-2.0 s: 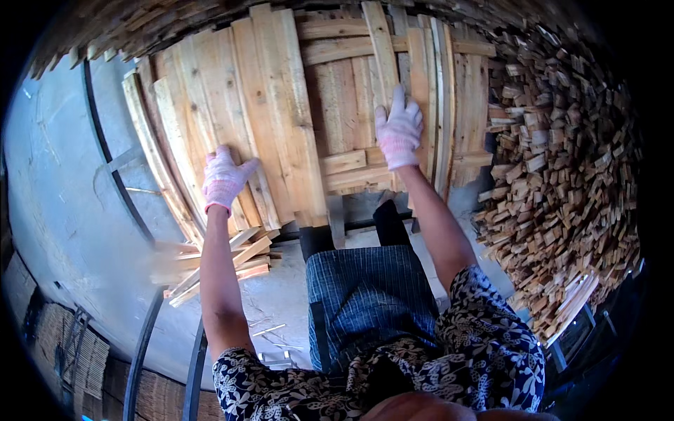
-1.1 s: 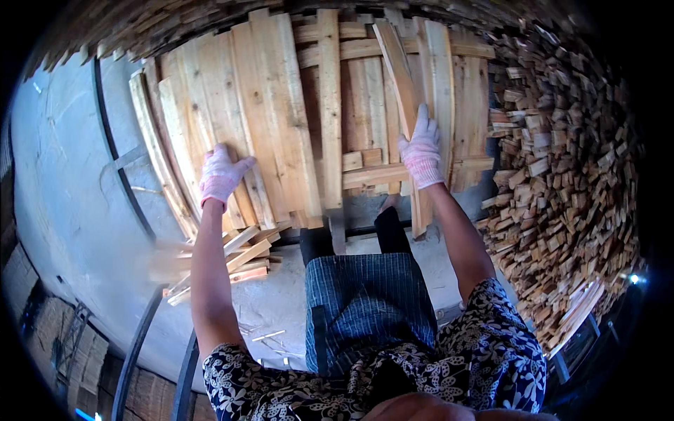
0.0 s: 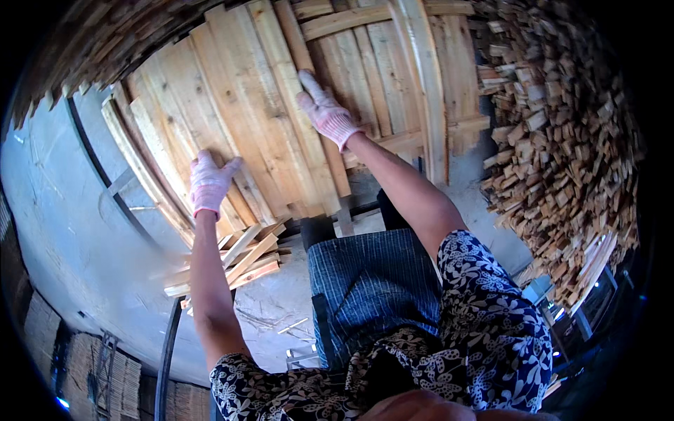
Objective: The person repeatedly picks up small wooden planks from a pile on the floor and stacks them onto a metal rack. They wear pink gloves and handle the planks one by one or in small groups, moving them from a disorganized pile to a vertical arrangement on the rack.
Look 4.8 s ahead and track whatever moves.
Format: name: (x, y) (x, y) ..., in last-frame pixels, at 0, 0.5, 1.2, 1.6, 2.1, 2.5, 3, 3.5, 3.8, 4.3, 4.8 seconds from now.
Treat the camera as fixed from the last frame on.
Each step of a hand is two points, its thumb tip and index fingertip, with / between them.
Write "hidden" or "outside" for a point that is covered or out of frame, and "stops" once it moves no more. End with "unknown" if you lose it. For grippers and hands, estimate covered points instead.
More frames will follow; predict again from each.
orange-brown wooden plank: (313, 95) (315, 109) (315, 109) (315, 109) (315, 109) (315, 109) hidden hidden hidden hidden hidden
long whitish wooden plank: (430, 79) (430, 79) (430, 79) (430, 79) (430, 79) (423, 82) (312, 94) (317, 115) (309, 108) (309, 89) (299, 85)
tan wooden slat: hidden hidden hidden (435, 88) (443, 82) (441, 75) stops
left hand: (239, 162)/(210, 157) (294, 160)/(281, 152) (437, 197)/(421, 186) (371, 219)/(374, 219) (359, 185)/(333, 185) (346, 200)/(326, 198) (294, 211)/(312, 184) (300, 204)/(314, 180) (309, 193)/(317, 173) (286, 198)/(295, 185) (326, 185)/(339, 185)
right hand: (299, 95)/(303, 76) (428, 230)/(426, 210) (469, 221)/(466, 203) (420, 106)/(430, 92) (452, 95)/(453, 88) (419, 110)/(438, 90) (306, 112)/(312, 86) (295, 116)/(313, 78) (294, 114)/(312, 80) (300, 114)/(313, 83) (393, 178)/(390, 159)

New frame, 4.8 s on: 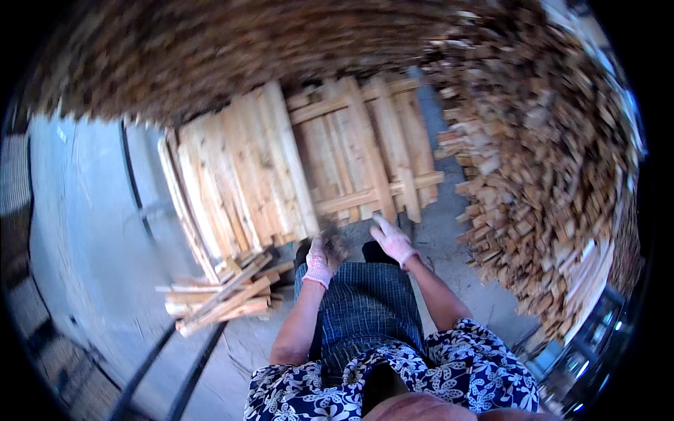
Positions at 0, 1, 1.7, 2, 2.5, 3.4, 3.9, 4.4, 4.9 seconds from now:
small bundle of wooden planks: hidden (597, 272) (594, 269) (586, 277) (573, 272) (475, 289) (365, 234) (366, 198) (361, 165)
left hand: (318, 230)/(329, 232) (576, 300)/(569, 282) (584, 282)/(571, 268) (574, 287)/(565, 276) (580, 283)/(562, 271) (495, 321)/(479, 265) (384, 212)/(383, 218) (375, 224)/(346, 200) (339, 200)/(317, 189)
right hand: (374, 231)/(374, 216) (575, 315)/(576, 324) (579, 304)/(579, 318) (571, 311)/(576, 312) (557, 307)/(555, 292) (507, 301)/(495, 275) (384, 199)/(366, 202) (376, 209)/(383, 187) (381, 158)/(391, 147)

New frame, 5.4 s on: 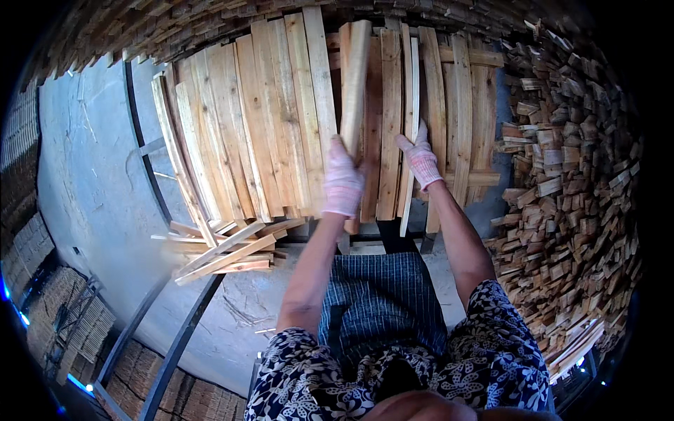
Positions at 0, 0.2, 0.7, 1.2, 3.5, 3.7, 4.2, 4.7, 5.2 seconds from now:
tan wooden slat: (462, 118) (462, 118) (462, 118) (462, 118) (439, 122) (421, 130) (339, 119) (339, 105) (349, 114)
small bundle of wooden planks: (384, 126) (392, 125) (390, 128) (363, 135) (373, 114) (373, 114) hidden hidden hidden
grayish-brown wooden slat: (219, 249) (219, 249) (219, 249) (219, 249) (219, 249) (219, 249) (219, 249) (221, 252) (195, 258)
light wooden plank: hidden hidden hidden hidden hidden (183, 178) (179, 152) (202, 165) (202, 165)
left hand: (359, 163)/(337, 137) (388, 161)/(363, 140) (373, 166)/(352, 150) (303, 159)/(275, 153) (332, 218)/(347, 210) (281, 228)/(280, 222) (197, 192)/(182, 191) (227, 235)/(234, 243) (222, 268)/(212, 268)
right hand: (397, 137)/(419, 118) (406, 138)/(430, 120) (408, 136)/(428, 117) (371, 131)/(390, 109) (428, 139)/(451, 117) (413, 157)/(432, 125) (346, 140)/(347, 114) (349, 135)/(354, 104) (358, 141)/(359, 112)

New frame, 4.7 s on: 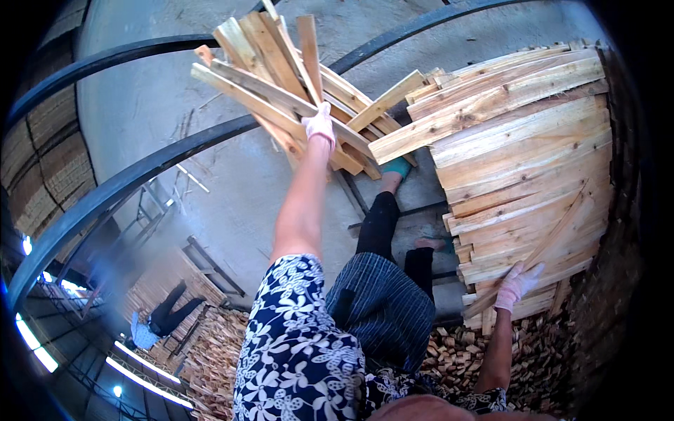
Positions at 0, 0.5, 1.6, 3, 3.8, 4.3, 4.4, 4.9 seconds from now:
tan wooden slat: (542, 247) (533, 251) (533, 238) (601, 211) (600, 171) stops
grayish-brown wooden slat: (290, 102) (295, 97) (494, 64) hidden hidden hidden hidden hidden
light wooden plank: (490, 103) (490, 103) (525, 62) (406, 222) (428, 238) (480, 180) (479, 180) (502, 188)
left hand: (329, 105)/(316, 115) (334, 171)/(309, 144) (500, 105)/(494, 54) (437, 244)/(433, 229) (452, 269)/(452, 260) (474, 230)/(467, 202) (468, 232)/(473, 207) (496, 171)/(509, 169)
right hand: (522, 260)/(544, 262) (514, 260)/(536, 261) (511, 259)/(536, 255) (580, 196)/(595, 177) (508, 290)/(527, 283) (492, 255)/(499, 235) (497, 248)/(499, 226) (514, 252)/(528, 231)

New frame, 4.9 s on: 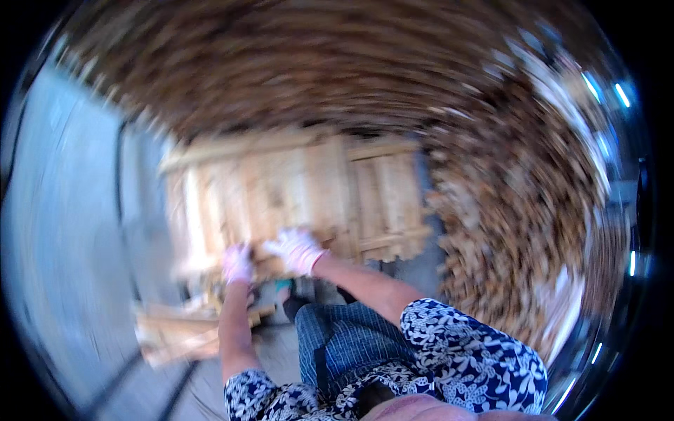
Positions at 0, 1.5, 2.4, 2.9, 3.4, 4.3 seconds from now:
light wooden plank: (258, 250) hidden hidden hidden hidden (307, 268)
large bundle of wooden planks: hidden (560, 303) (560, 306) (543, 310) (530, 312) (436, 290)
left hand: (247, 254)/(248, 242) (549, 319)/(544, 300) (553, 306)/(540, 294) (533, 310)/(528, 306) (543, 300)/(533, 297) (420, 274)/(421, 275)
right hand: (288, 255)/(274, 242) (546, 342)/(538, 342) (559, 324)/(555, 324) (549, 341)/(542, 332) (534, 335)/(527, 326) (465, 308)/(445, 291)

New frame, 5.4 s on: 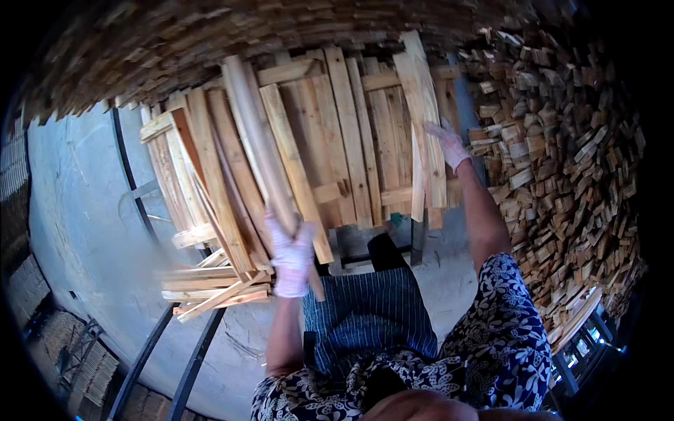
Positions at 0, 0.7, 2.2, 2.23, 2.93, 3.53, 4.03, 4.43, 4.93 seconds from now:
large bundle of wooden planks: (247, 174) (254, 177) (236, 185) (234, 190) (230, 178) (226, 179) (218, 186) (211, 194) (229, 183)
yellowish wooden plank: (296, 174) (296, 174) (296, 174) (296, 174) (267, 157) (412, 142) (400, 143) (400, 143) hidden
pale wooden plank: hidden hidden (265, 156) (265, 156) (260, 141) (256, 127) (269, 142) (252, 175) (331, 162)
left hand: (304, 223)/(270, 198) (370, 173)/(354, 153) (252, 199)/(217, 197) (242, 202)/(204, 202) (251, 195)/(227, 194) (311, 190)/(280, 176) (259, 211)/(227, 199) (230, 227)/(210, 215) (293, 201)/(263, 187)
right hand: (428, 124)/(429, 118) (427, 131)/(441, 120) (322, 162)/(327, 137) (301, 172)/(308, 146) (267, 159)/(275, 144) (411, 147)/(416, 134) (270, 169)/(284, 136) (250, 211)/(257, 174) (331, 204)/(340, 170)

